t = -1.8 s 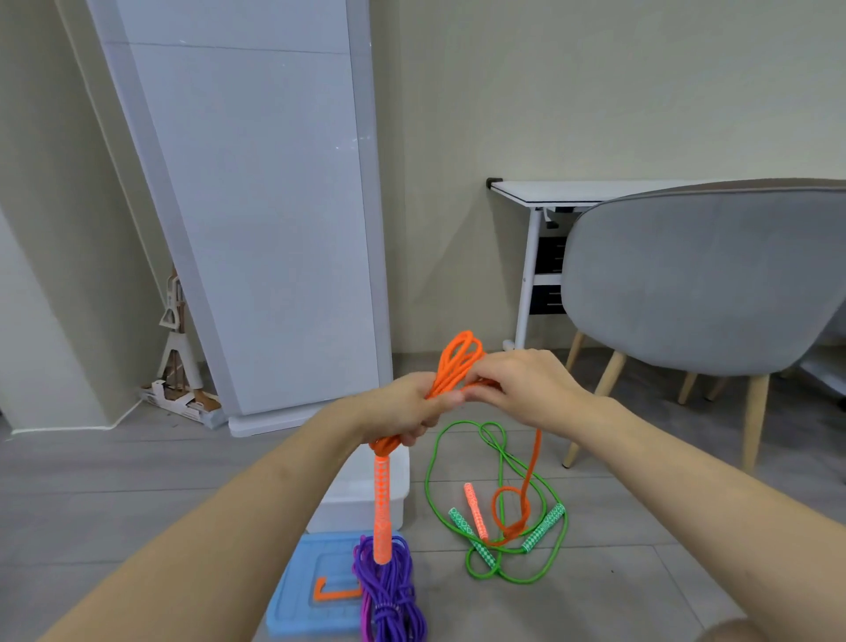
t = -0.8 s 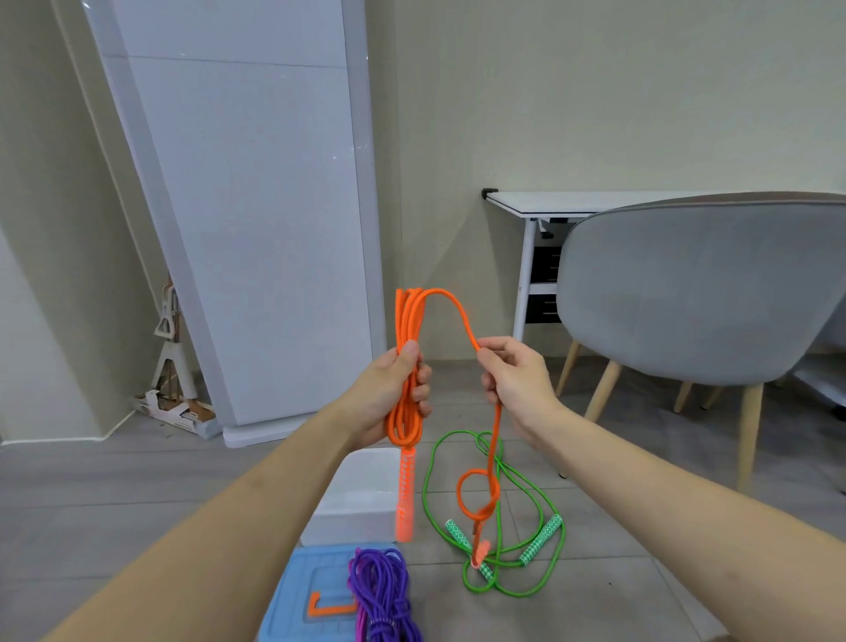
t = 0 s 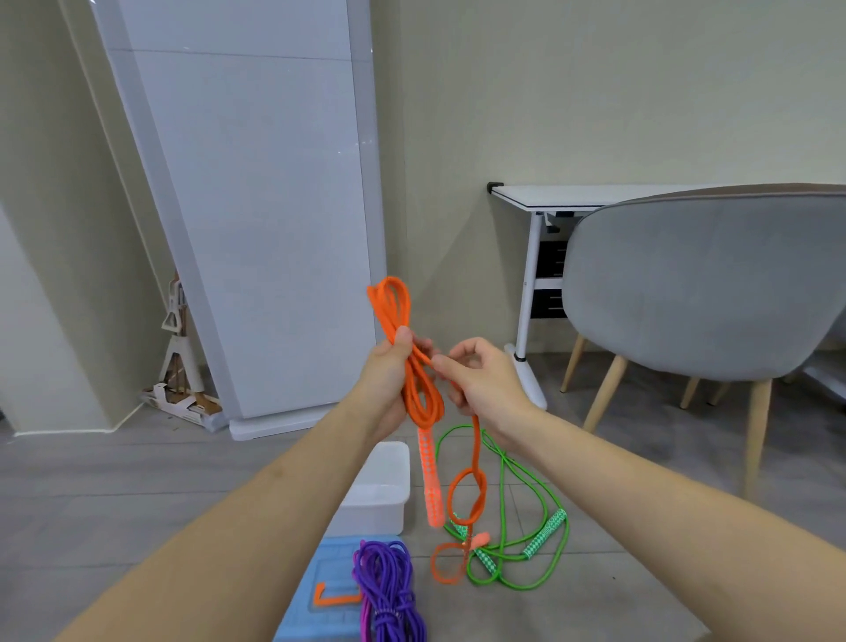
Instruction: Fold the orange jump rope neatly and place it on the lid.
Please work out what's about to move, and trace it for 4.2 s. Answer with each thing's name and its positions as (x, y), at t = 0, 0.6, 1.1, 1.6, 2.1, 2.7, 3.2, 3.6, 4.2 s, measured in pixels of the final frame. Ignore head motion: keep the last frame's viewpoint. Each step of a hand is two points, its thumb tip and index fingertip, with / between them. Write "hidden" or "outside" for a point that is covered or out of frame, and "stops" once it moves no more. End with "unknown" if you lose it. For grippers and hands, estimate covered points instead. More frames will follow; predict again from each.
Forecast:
orange jump rope: (411, 360) (350, 345) (394, 373) (423, 399) (427, 385) (392, 353) (390, 355) (418, 369) (396, 342)
left hand: (407, 331)/(423, 347) (351, 312)/(360, 328) (404, 339)/(413, 356) (449, 366)/(450, 402) (453, 390)/(433, 394) (411, 334)/(401, 351) (408, 333)/(399, 347) (446, 355)/(441, 357) (414, 329)/(412, 327)
right hand: (435, 358)/(448, 361) (501, 409)/(503, 419) (446, 397)/(427, 397) (432, 402)/(446, 380) (474, 391)/(478, 377) (478, 367)/(488, 351) (483, 368)/(481, 357) (468, 362)/(467, 351) (474, 410)/(475, 409)

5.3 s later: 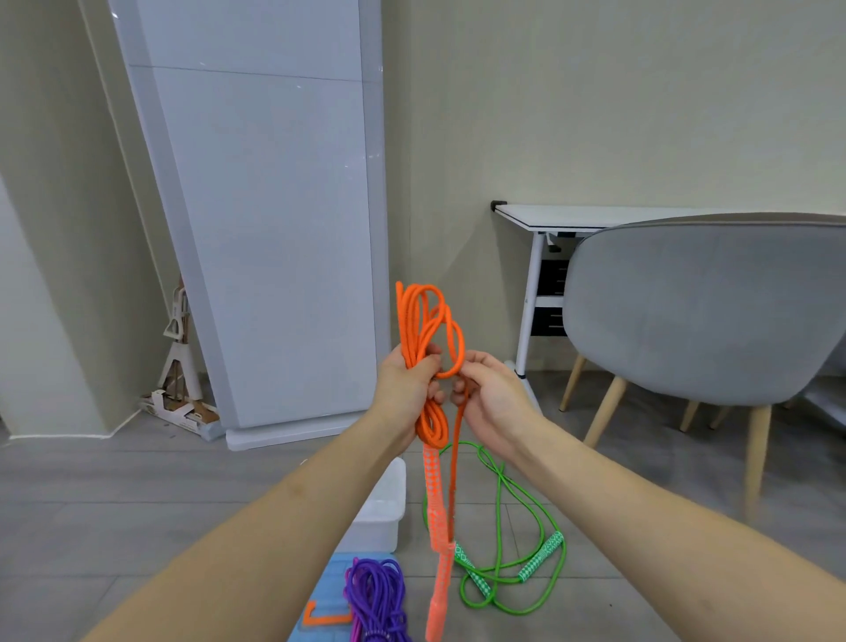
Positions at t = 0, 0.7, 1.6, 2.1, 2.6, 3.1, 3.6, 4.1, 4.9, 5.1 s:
orange jump rope: (423, 364) (443, 367) (461, 405) (443, 387) (435, 394) (413, 422) (414, 396) (420, 379) (380, 355) (399, 363)
left hand: (438, 361)/(437, 350) (456, 367)/(461, 366) (490, 419)/(484, 421) (468, 377)/(473, 380) (457, 381)/(462, 391) (429, 428)/(425, 424) (439, 391)/(429, 393) (442, 364)/(440, 376) (396, 334)/(389, 349) (414, 342)/(409, 358)
right hand: (458, 368)/(457, 360) (485, 351)/(488, 372) (542, 328)/(537, 333) (471, 375)/(478, 381) (455, 406)/(470, 384) (546, 308)/(560, 307) (499, 401)/(503, 379) (475, 394)/(476, 397) (510, 376)/(495, 389) (501, 368)/(495, 365)

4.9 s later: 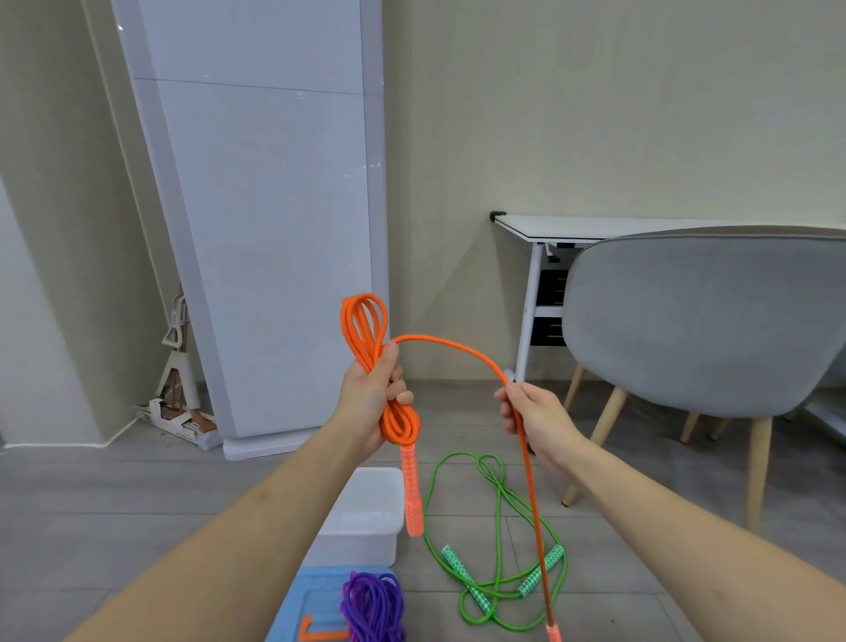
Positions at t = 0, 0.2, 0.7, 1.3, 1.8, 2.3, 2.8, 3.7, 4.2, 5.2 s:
orange jump rope: (379, 367) (398, 375) (422, 384) (424, 385) (362, 369) (371, 371) (416, 414) (444, 499) (433, 475) (418, 382)
left hand: (395, 346)/(388, 361) (413, 354)/(408, 370) (433, 360)/(437, 375) (421, 354)/(440, 377) (354, 332)/(369, 353) (372, 335)/(385, 356) (439, 388)/(448, 418) (445, 544)/(436, 493) (437, 510)/(437, 465) (412, 342)/(413, 381)
right hand: (509, 388)/(494, 401) (501, 380)/(495, 377) (454, 378)/(443, 364) (441, 387)/(441, 379) (495, 409)/(491, 432) (467, 418)/(466, 432) (438, 421)/(444, 427) (479, 450)/(463, 463) (484, 452)/(497, 459) (447, 414)/(443, 422)

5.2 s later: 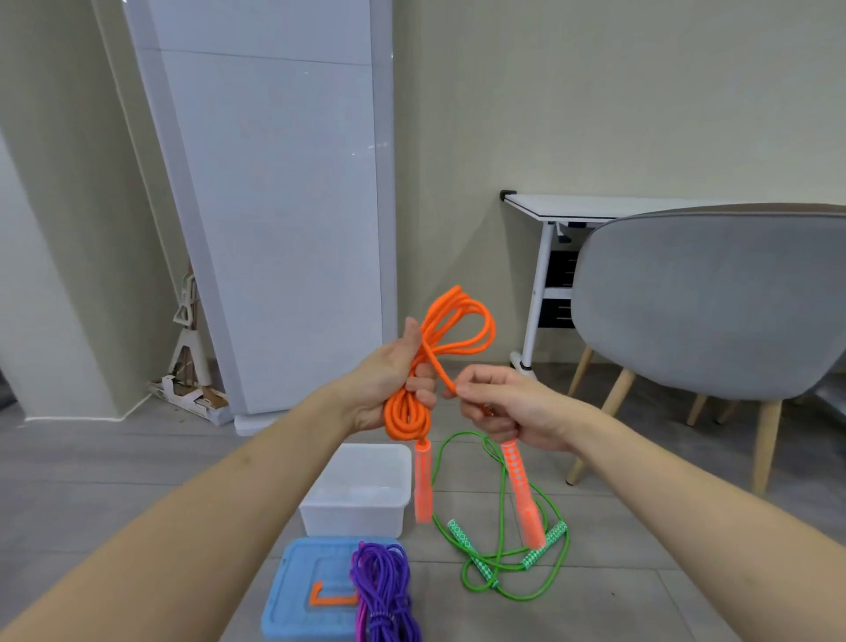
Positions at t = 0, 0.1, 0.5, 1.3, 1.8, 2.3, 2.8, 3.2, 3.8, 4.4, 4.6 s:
orange jump rope: (427, 357) (425, 357) (423, 350) (441, 401) (449, 360) (436, 352) (442, 362) (446, 363) (456, 364) stops
left hand: (422, 317)/(423, 356) (414, 311)/(421, 355) (417, 326)/(415, 350) (449, 375)/(456, 387) (435, 336)/(457, 358) (430, 328)/(441, 336) (439, 338)/(451, 355) (448, 340)/(455, 353) (456, 340)/(462, 353) (464, 350)/(466, 354) (462, 347)/(467, 358)
right hand: (456, 389)/(452, 397) (448, 395)/(449, 402) (464, 386)/(461, 400) (457, 372)/(449, 376) (466, 358)/(461, 353) (427, 408)/(433, 342) (469, 399)/(441, 351) (445, 404)/(442, 357) (470, 388)/(458, 350) (476, 406)/(464, 356) (480, 396)/(471, 354)

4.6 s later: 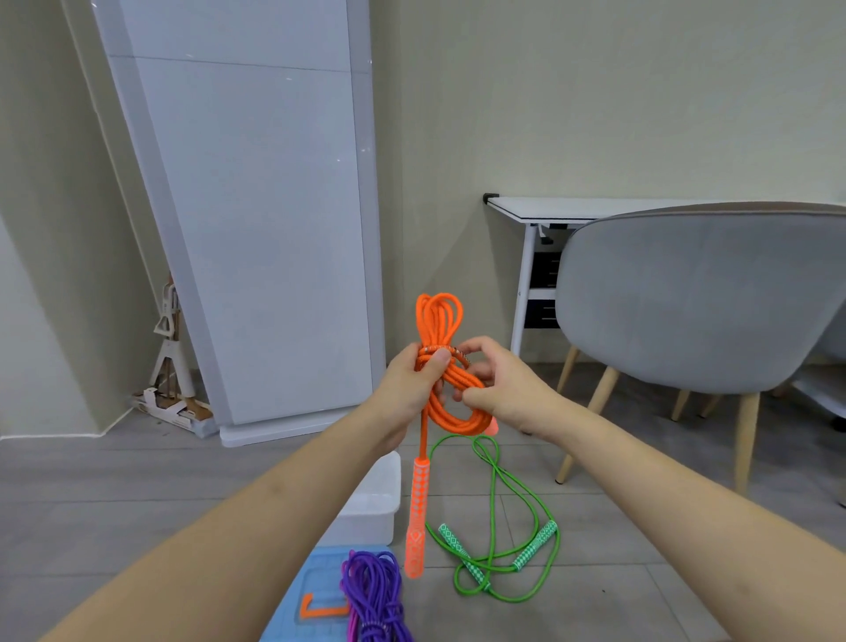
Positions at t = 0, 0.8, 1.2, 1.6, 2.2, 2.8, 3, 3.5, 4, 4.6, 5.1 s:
orange jump rope: (446, 368) (445, 353) (441, 351) (453, 360) (453, 364) (411, 346) (409, 345) (421, 353) (451, 366) (439, 359) (449, 365)
left hand: (444, 350)/(450, 361) (427, 317)/(447, 339) (423, 314)/(443, 338) (443, 325)/(456, 359) (441, 327)/(451, 358) (396, 314)/(406, 340) (392, 306)/(408, 342) (398, 311)/(425, 346) (445, 321)/(456, 344) (430, 317)/(438, 340) (439, 327)/(452, 344)
right hand: (464, 399)/(454, 357) (476, 358)/(464, 341) (471, 369)/(466, 368) (470, 342)/(459, 342) (466, 340)/(449, 344) (422, 398)/(424, 351) (425, 402)/(422, 348) (441, 396)/(432, 334) (463, 327)/(469, 298) (449, 347)/(447, 350) (472, 308)/(451, 331)

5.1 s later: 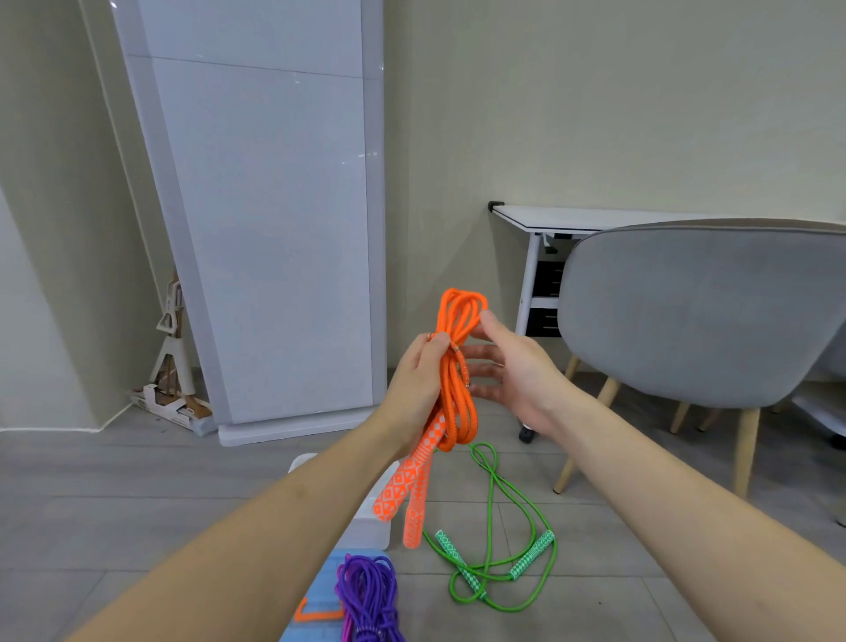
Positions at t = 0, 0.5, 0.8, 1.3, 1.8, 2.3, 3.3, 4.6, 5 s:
orange jump rope: (455, 371) (457, 378) (458, 383) (460, 381) (451, 375) (473, 382) (512, 371) (504, 387) (502, 379)
left hand: (446, 333)/(458, 350) (457, 348)/(463, 361) (456, 353)/(458, 373) (456, 353)/(460, 369) (445, 340)/(451, 361) (477, 353)/(475, 373) (465, 427)/(456, 421) (475, 453)/(464, 444) (460, 442)/(469, 437)
right hand: (479, 314)/(458, 337) (477, 318)/(463, 333) (458, 338)/(457, 341) (470, 340)/(469, 340) (482, 334)/(476, 335) (495, 317)/(505, 328) (554, 290)/(554, 312) (542, 298)/(520, 313) (509, 327)/(506, 300)

